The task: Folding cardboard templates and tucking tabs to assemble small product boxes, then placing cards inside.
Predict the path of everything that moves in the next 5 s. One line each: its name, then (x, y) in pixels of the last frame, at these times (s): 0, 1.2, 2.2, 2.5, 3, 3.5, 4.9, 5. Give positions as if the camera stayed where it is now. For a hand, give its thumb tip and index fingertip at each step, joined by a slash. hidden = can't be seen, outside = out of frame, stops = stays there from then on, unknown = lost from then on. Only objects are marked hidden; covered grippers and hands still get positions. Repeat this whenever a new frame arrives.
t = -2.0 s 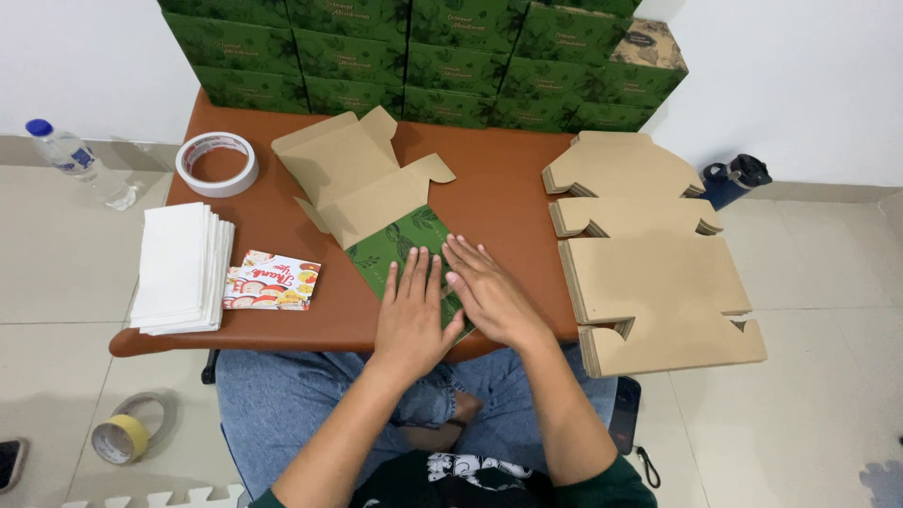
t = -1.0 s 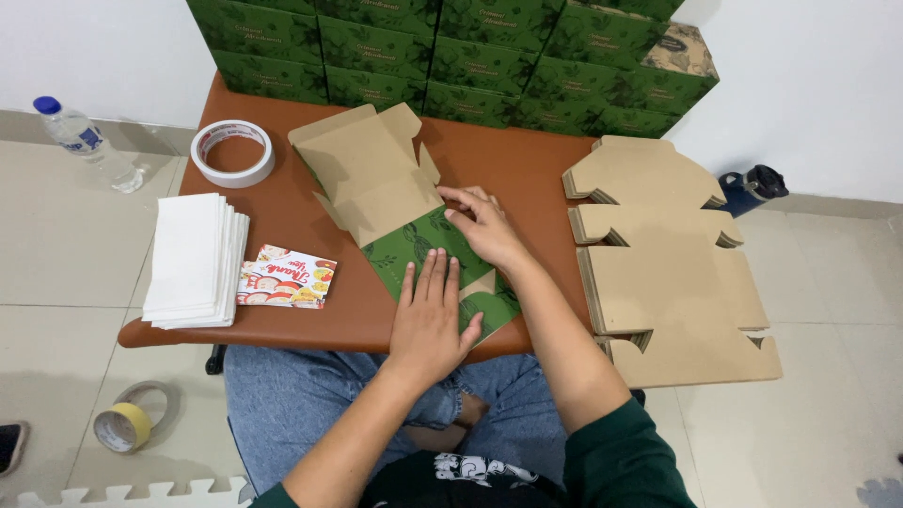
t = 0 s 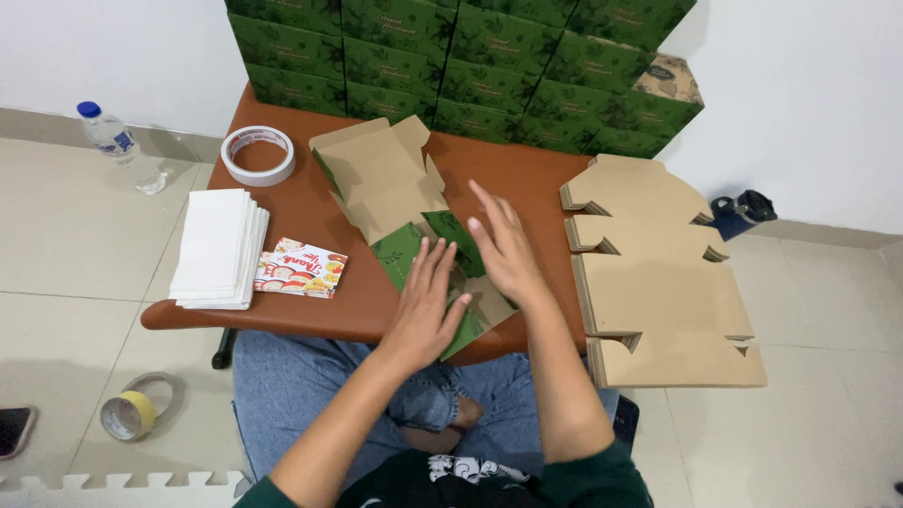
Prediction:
green and kraft folding box: (409, 233) (429, 209) (428, 212) (425, 212) (422, 217) (446, 226) (473, 243) (472, 243)
left hand: (466, 295)/(451, 246) (452, 251)/(454, 256) (437, 260)/(450, 267) (450, 261)/(455, 268) (454, 276)/(461, 272) (427, 272)/(437, 279) (468, 338)/(459, 335) (469, 333)/(460, 333)
right hand: (476, 223)/(472, 183) (490, 286)/(492, 284) (481, 283)/(481, 281) (478, 284)/(476, 283) (523, 272)/(503, 269) (574, 295)/(573, 293) (501, 305)/(494, 301) (499, 305)/(493, 299)

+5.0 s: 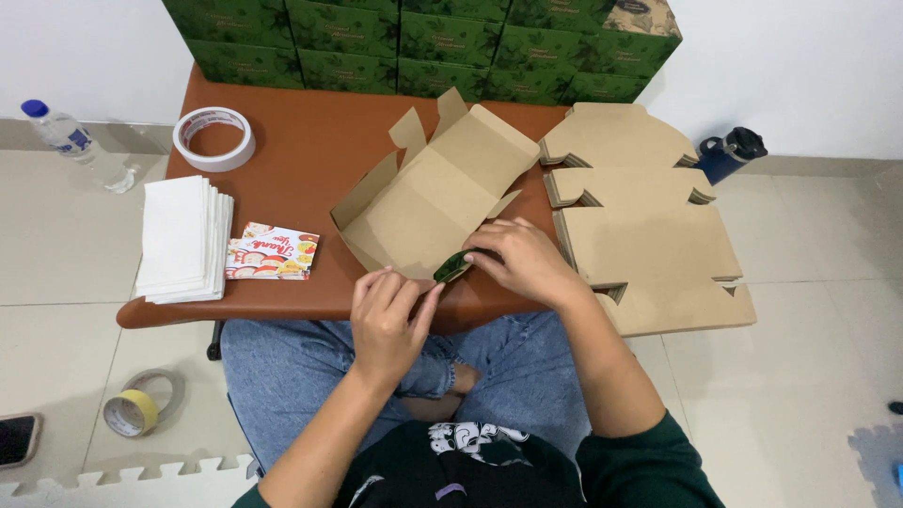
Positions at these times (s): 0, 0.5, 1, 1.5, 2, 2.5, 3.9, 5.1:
green and kraft folding box: (435, 195) (435, 193) (436, 189) (434, 191) (437, 190) (438, 187) (457, 191) (443, 183)
left hand: (439, 286)/(430, 287) (428, 279)/(422, 281) (442, 267)/(437, 264) (435, 258)/(433, 255) (429, 253)/(426, 253) (433, 255)/(429, 254) (457, 278)/(456, 267) (423, 224)/(418, 229)
right hand: (471, 256)/(465, 251) (462, 252)/(459, 251) (477, 249)/(455, 253) (520, 229)/(498, 221) (499, 234)/(485, 236) (471, 239)/(459, 245) (522, 250)/(512, 247) (455, 256)/(442, 244)

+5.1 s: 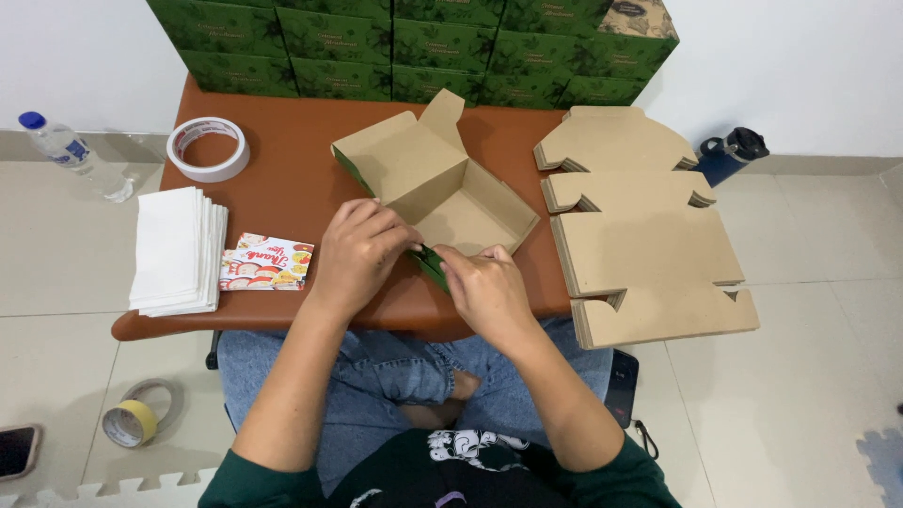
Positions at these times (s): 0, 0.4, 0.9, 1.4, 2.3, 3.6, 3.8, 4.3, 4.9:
Thank You card: (275, 257) (275, 257) (275, 257) (275, 257) (275, 257) (268, 232) (236, 218) (338, 229) (467, 223)
left hand: (417, 236)/(411, 242) (411, 234)/(418, 212) (413, 229)/(419, 243) (426, 274)/(416, 245) (413, 294)/(411, 261) (290, 300)/(269, 272) (303, 299)/(267, 269) (304, 237)/(312, 252) (426, 218)/(419, 223)
right hand: (449, 268)/(437, 256) (449, 267)/(439, 251) (445, 269)/(435, 256) (494, 273)/(484, 248) (483, 279)/(480, 267) (285, 234)/(280, 227) (270, 224)/(270, 216) (380, 227)/(391, 186) (500, 237)/(491, 206)

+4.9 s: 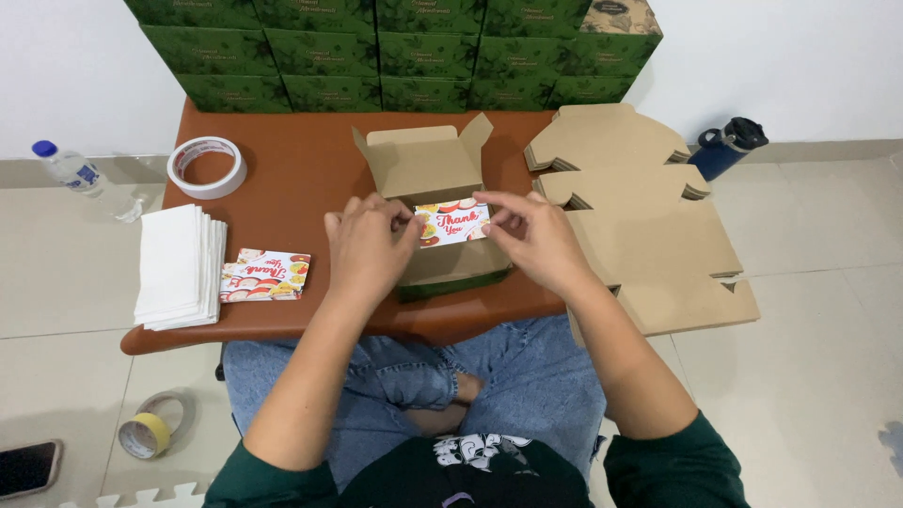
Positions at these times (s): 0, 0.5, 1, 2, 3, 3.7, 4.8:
green and kraft folding box: (435, 205) (435, 205) (435, 205) (433, 206) (454, 242) (452, 234) (443, 226)
Thank You card: (451, 223) (440, 242) (447, 251) (447, 251) (447, 251) (447, 251) hidden
left hand: (415, 221)/(409, 226) (407, 233)/(405, 225) (399, 226)/(399, 221) (365, 111)/(362, 137) (394, 269)/(397, 206) (401, 251)/(396, 188) (415, 268)/(416, 231)
right hand: (489, 236)/(478, 206) (460, 230)/(454, 228) (460, 237)/(455, 224) (481, 101)/(481, 112) (503, 241)/(500, 206) (506, 233)/(493, 205) (495, 255)/(485, 229)

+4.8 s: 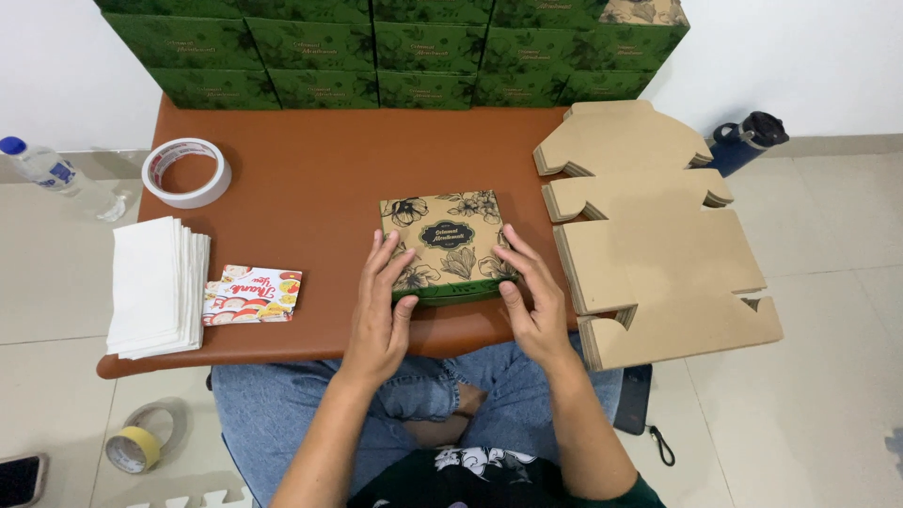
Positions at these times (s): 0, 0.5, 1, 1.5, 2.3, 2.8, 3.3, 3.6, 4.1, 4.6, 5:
green and kraft folding box: (444, 246) (449, 236) (455, 236) (456, 221) (745, 16) outside outside outside outside outside hidden
left hand: (414, 293)/(415, 251) (413, 283)/(424, 248) (415, 280)/(426, 244) (405, 283)/(377, 234) (651, 70)/(649, 15) (635, 5)/outside outside outside (522, 207)/(509, 188) (460, 283)/(461, 244) (465, 290)/(463, 251)
right hand: (501, 277)/(490, 248) (501, 273)/(492, 248) (495, 272)/(495, 244) (498, 273)/(509, 227) (749, 93)/(789, 24) (722, 21)/outside (688, 28)/outside (683, 34)/outside (575, 230)/(579, 169) (477, 288)/(479, 245) (481, 307)/(485, 260)

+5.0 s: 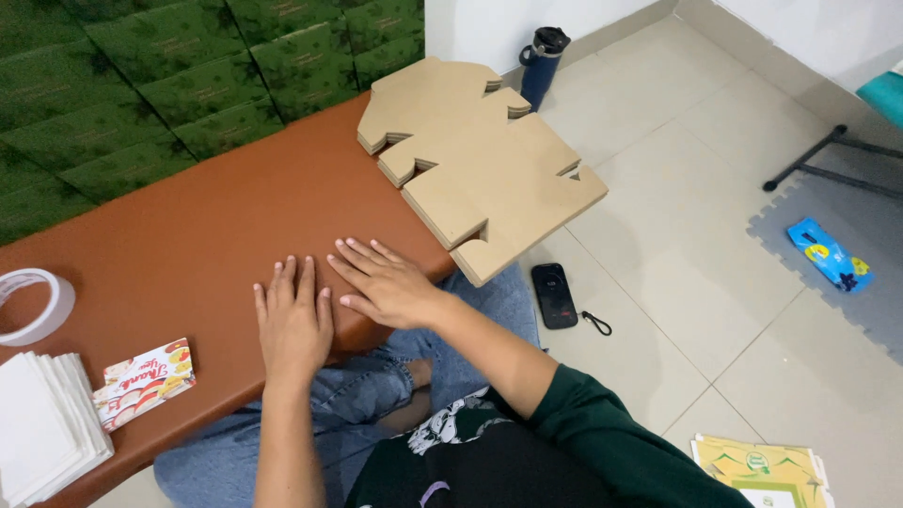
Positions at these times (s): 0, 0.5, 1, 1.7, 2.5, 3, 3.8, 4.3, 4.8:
flat die-cut cardboard template: (477, 162) (477, 162) (456, 166) (459, 162) (452, 161) (438, 143) (238, 275) (256, 260) (247, 255)
left hand: (328, 293)/(312, 262) (482, 270)/(461, 241) (495, 253)/(464, 239) (490, 239)/(463, 243) (495, 252)/(490, 231) (427, 216)/(442, 202) (229, 407)/(226, 389) (233, 343)/(225, 315) (204, 327)/(159, 287)
right hand: (345, 300)/(332, 260) (537, 226)/(528, 199) (541, 236)/(534, 205) (544, 221)/(537, 213) (550, 210)/(551, 208) (519, 182)/(503, 178) (343, 335)/(303, 333) (322, 292)/(309, 271) (282, 347)/(272, 297)

